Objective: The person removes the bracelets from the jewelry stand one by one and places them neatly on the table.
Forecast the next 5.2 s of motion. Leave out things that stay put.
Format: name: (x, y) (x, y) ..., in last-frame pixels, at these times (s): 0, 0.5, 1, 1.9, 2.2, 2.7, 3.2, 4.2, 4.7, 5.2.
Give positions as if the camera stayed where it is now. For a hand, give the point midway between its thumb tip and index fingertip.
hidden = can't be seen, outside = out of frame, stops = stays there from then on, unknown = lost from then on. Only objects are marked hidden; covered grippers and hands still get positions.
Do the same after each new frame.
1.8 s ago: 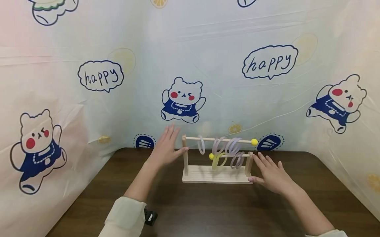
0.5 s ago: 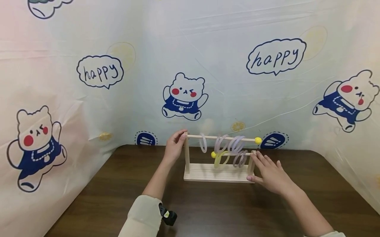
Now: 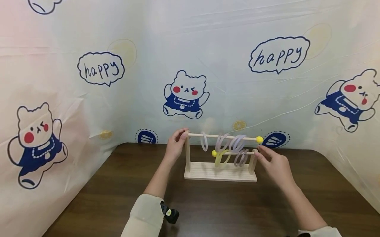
purple bangle bracelet: (238, 144) (238, 144) (238, 144) (239, 143) (241, 143) (243, 143) (245, 141) (253, 141) (258, 139) (261, 138)
right hand: (252, 150) (245, 144) (239, 142) (233, 145) (234, 147) (237, 145) (239, 145) (247, 144) (251, 143) (255, 143)

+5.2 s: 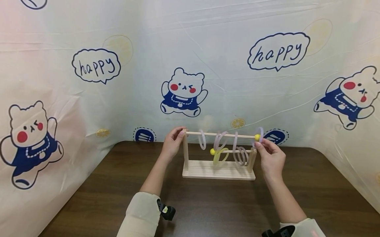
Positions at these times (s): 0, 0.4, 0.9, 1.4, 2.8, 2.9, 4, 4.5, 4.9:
purple bangle bracelet: (259, 137) (264, 138) (260, 134) (250, 134) (229, 145) (229, 146) (215, 159) (205, 172) (201, 177)
right hand: (253, 141) (255, 142) (255, 140) (249, 141) (236, 146) (234, 146) (218, 158) (209, 170) (203, 176)

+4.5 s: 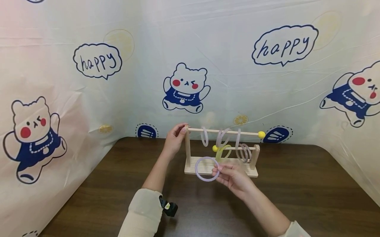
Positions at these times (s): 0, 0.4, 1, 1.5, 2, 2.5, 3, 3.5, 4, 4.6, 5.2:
purple bangle bracelet: (207, 169) (202, 175) (198, 181) (198, 189) (201, 191) (201, 194) (202, 195) stops
right hand: (210, 168) (205, 173) (199, 179) (199, 184) (201, 187) (203, 190) (203, 191) (204, 191) (205, 191) (207, 187) (208, 182)

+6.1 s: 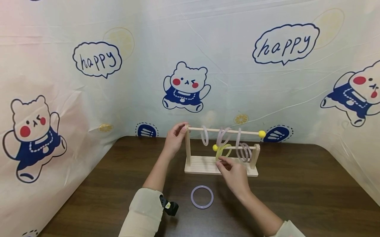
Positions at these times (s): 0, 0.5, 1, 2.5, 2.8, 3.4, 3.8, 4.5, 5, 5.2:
pale pink bangle bracelet: (239, 138) (239, 138) (239, 138) (240, 137) (241, 137) (243, 135) (248, 135) (252, 134) (254, 134) (255, 134)
right hand: (212, 161) (220, 152) (234, 140) (233, 139) (234, 139) (236, 137) (240, 137) (246, 138) (250, 138) (252, 137)

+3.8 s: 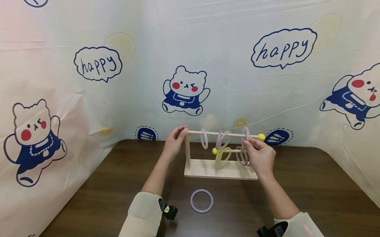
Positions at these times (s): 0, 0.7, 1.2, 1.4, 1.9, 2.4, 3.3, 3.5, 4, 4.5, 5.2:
pale pink bangle bracelet: (247, 138) (251, 137) (254, 137) (255, 137) (258, 137) (261, 138) (269, 138) (269, 137) (265, 135) (257, 135) (250, 138)
right hand: (239, 140) (245, 141) (249, 141) (251, 140) (254, 140) (255, 141) (259, 141) (259, 140) (257, 140) (257, 140) (253, 140)

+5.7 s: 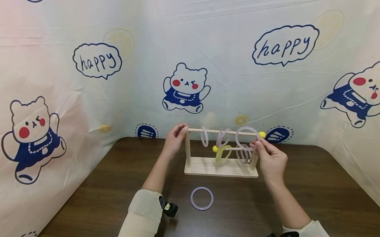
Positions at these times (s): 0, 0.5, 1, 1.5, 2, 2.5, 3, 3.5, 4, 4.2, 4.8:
pale pink bangle bracelet: (248, 138) (243, 143) (240, 146) (238, 150) (235, 154) (229, 162) (226, 171) (224, 179) (225, 182) (225, 185) (226, 189)
right hand: (252, 139) (248, 144) (243, 145) (241, 149) (238, 153) (230, 160) (227, 167) (225, 174) (225, 176) (224, 178) (225, 183)

